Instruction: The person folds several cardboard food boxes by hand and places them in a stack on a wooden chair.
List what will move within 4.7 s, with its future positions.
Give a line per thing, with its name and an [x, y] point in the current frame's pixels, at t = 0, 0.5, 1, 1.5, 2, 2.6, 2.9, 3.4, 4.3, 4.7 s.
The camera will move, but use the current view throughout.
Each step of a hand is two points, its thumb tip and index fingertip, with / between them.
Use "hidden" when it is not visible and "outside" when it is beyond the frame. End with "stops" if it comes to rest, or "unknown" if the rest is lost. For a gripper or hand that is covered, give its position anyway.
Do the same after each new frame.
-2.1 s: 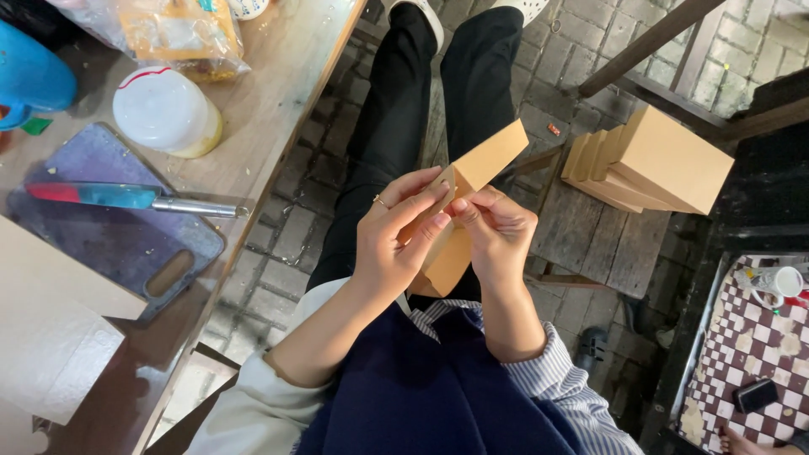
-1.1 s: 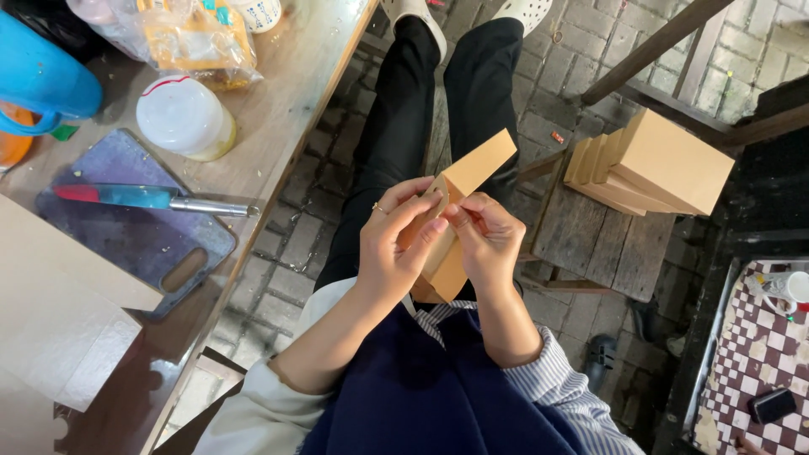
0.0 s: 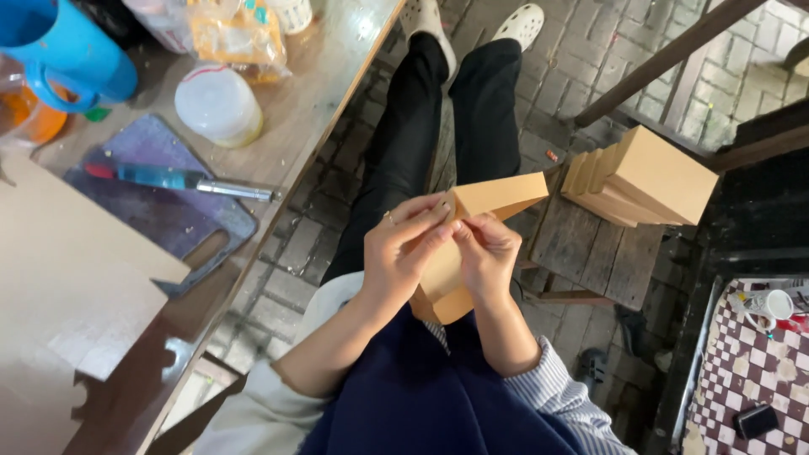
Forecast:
brown cardboard food box: [458, 245] [476, 233] [487, 200] [487, 193] [426, 181] [427, 231] [425, 234] [423, 237] [426, 226] [426, 247]
left hand: [453, 227]/[450, 205] [462, 237]/[457, 225] [482, 227]/[471, 181] [455, 212]/[464, 173] [407, 188]/[393, 170] [397, 200]/[402, 204] [397, 196]/[402, 198] [393, 203]/[400, 196] [393, 171]/[382, 170] [389, 213]/[376, 177]
right hand: [447, 220]/[456, 221] [464, 223]/[468, 211] [474, 207]/[470, 196] [461, 210]/[471, 213] [485, 186]/[486, 181] [453, 205]/[458, 198] [448, 213]/[463, 202] [451, 215]/[465, 209] [461, 194]/[486, 173] [417, 257]/[407, 222]

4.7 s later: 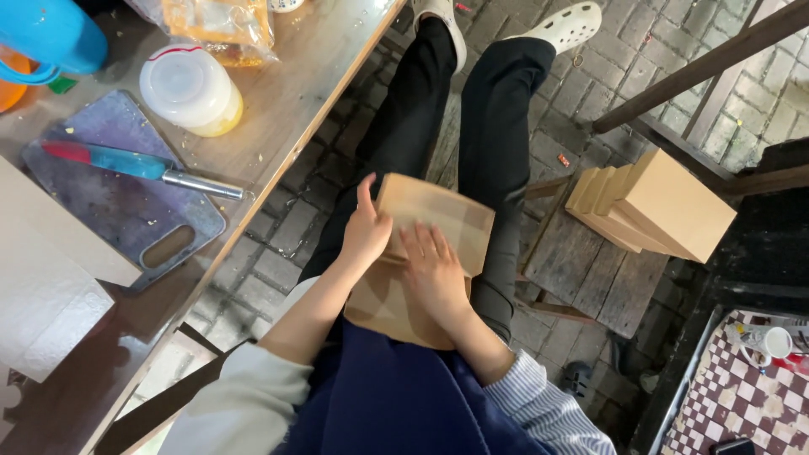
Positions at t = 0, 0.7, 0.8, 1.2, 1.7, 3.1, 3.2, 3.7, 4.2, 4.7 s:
brown cardboard food box: [420, 259] [437, 224] [435, 220] [432, 225] [430, 185] [432, 179] [430, 181] [445, 178] [461, 164] [473, 179]
left hand: [384, 220]/[375, 179] [415, 179]/[409, 195] [409, 174]/[423, 175] [368, 166]/[407, 169] [387, 189]/[410, 178] [402, 243]/[380, 179] [370, 200]/[332, 143] [409, 237]/[386, 164] [416, 236]/[400, 152] [449, 256]/[439, 185]
right hand: [410, 266]/[403, 230] [454, 200]/[453, 188] [473, 190]/[476, 175] [478, 188]/[504, 161] [499, 191]/[490, 181] [505, 196]/[544, 173] [494, 199]/[538, 170] [471, 214]/[502, 154] [511, 205]/[539, 158] [477, 221]/[506, 159]

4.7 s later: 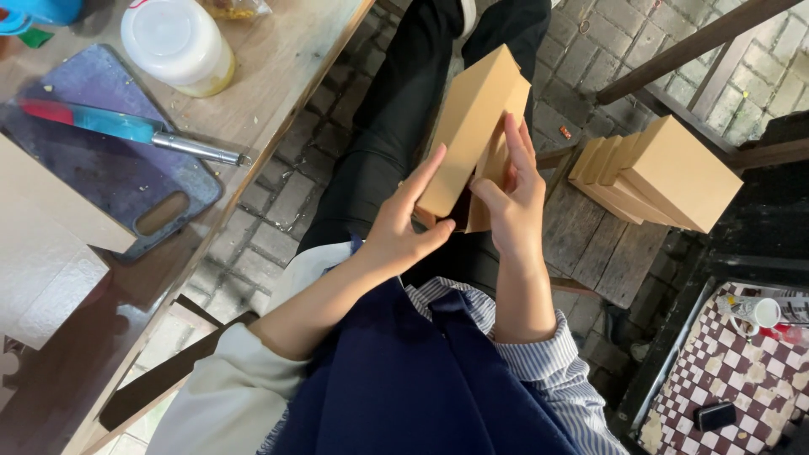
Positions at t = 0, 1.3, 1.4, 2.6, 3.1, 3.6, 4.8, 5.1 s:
brown cardboard food box: [478, 139] [460, 147] [460, 145] [464, 141] [467, 138] [463, 134] [455, 168] [450, 169]
left hand: [451, 221]/[442, 145] [438, 189]/[436, 149] [433, 184]/[435, 146] [424, 189]/[433, 159] [423, 189]/[440, 158] [432, 197]/[411, 133] [403, 154]/[366, 113] [400, 158]/[363, 116]
right hand: [480, 185]/[512, 119] [444, 189]/[452, 174] [447, 184]/[443, 174] [434, 181]/[444, 177] [433, 182]/[440, 179] [452, 194]/[457, 145] [515, 169]/[514, 146] [502, 170]/[520, 136]

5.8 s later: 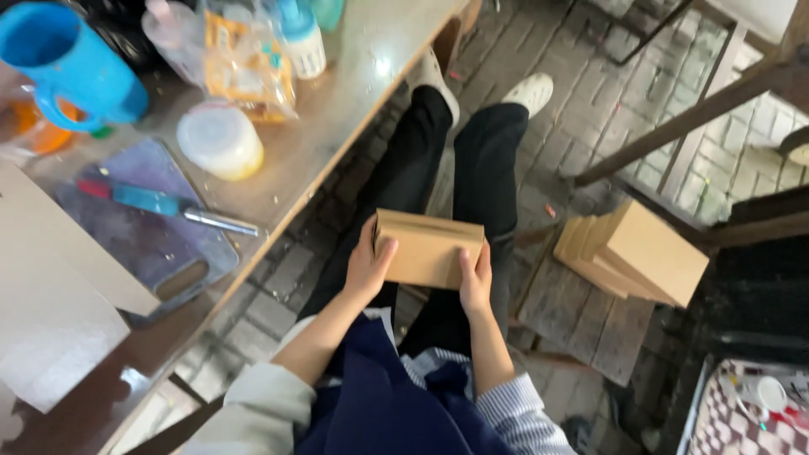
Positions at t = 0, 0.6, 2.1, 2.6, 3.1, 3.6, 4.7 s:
brown cardboard food box: [427, 249] [454, 203] [452, 207] [466, 216] [473, 229] [650, 192] [662, 257]
left hand: [397, 240]/[376, 215] [432, 187]/[411, 175] [433, 201]/[411, 189] [438, 242]/[427, 207] [436, 257]/[439, 233] [428, 253]/[429, 219] [423, 257]/[432, 230]
right hand: [462, 251]/[477, 232] [486, 197]/[493, 194] [490, 210]/[494, 206] [477, 251]/[528, 229] [448, 276]/[453, 237] [622, 226]/[649, 219] [618, 276]/[650, 268]

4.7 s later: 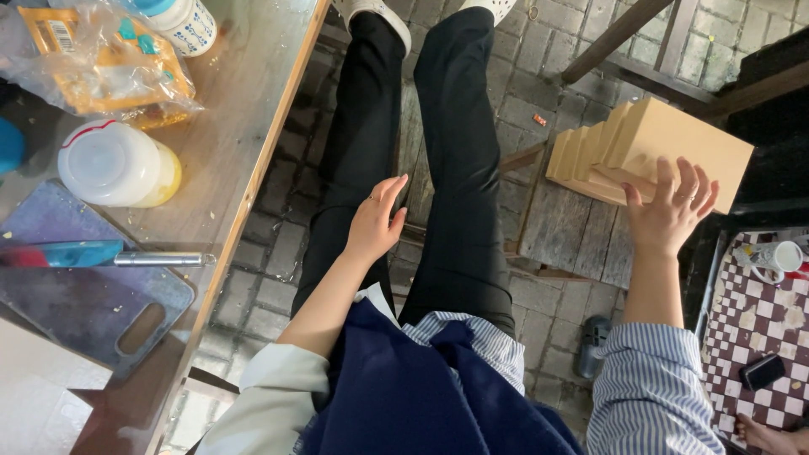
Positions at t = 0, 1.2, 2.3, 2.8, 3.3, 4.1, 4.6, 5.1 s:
brown cardboard food box: [683, 157] [676, 163] [661, 119] stops
flat die-cut cardboard box blank: [40, 392] [40, 392] [40, 392] [40, 392] [40, 392] [40, 392] [7, 336] [325, 127]
left hand: [403, 209]/[405, 177] [600, 146]/[580, 142] [529, 174]/[526, 151] [416, 177]/[427, 159] [394, 206]/[400, 182] [160, 297]/[147, 276] outside [360, 450]/[391, 380]
right hand: [627, 177]/[663, 161] [782, 205]/[725, 193] [727, 218]/[770, 226] unknown

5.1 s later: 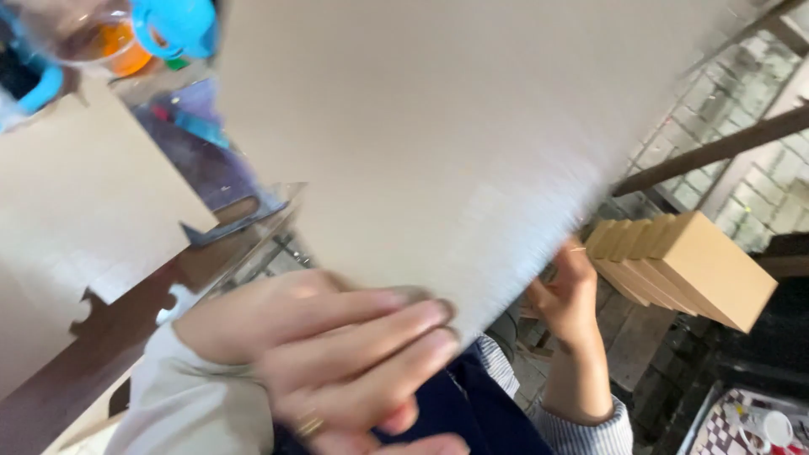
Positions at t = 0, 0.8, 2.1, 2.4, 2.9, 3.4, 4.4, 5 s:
flat die-cut cardboard box blank: [436, 152] [518, 241] [497, 218] [501, 232] [527, 191] [511, 145] [478, 189] [491, 204]
left hand: [410, 413]/[446, 369] [474, 121]/[481, 101] [445, 140]/[454, 144] [450, 154]/[462, 157] [500, 101]/[506, 105] [472, 196]/[468, 201] [455, 263]/[465, 238] [476, 251]/[478, 245]
right hand: [517, 263]/[534, 239] [633, 240]/[640, 232] [608, 202]/[628, 195] [606, 226]/[591, 226] [646, 194]/[668, 185] [546, 243]/[545, 246] [490, 261]/[498, 275] [505, 259]/[501, 251]

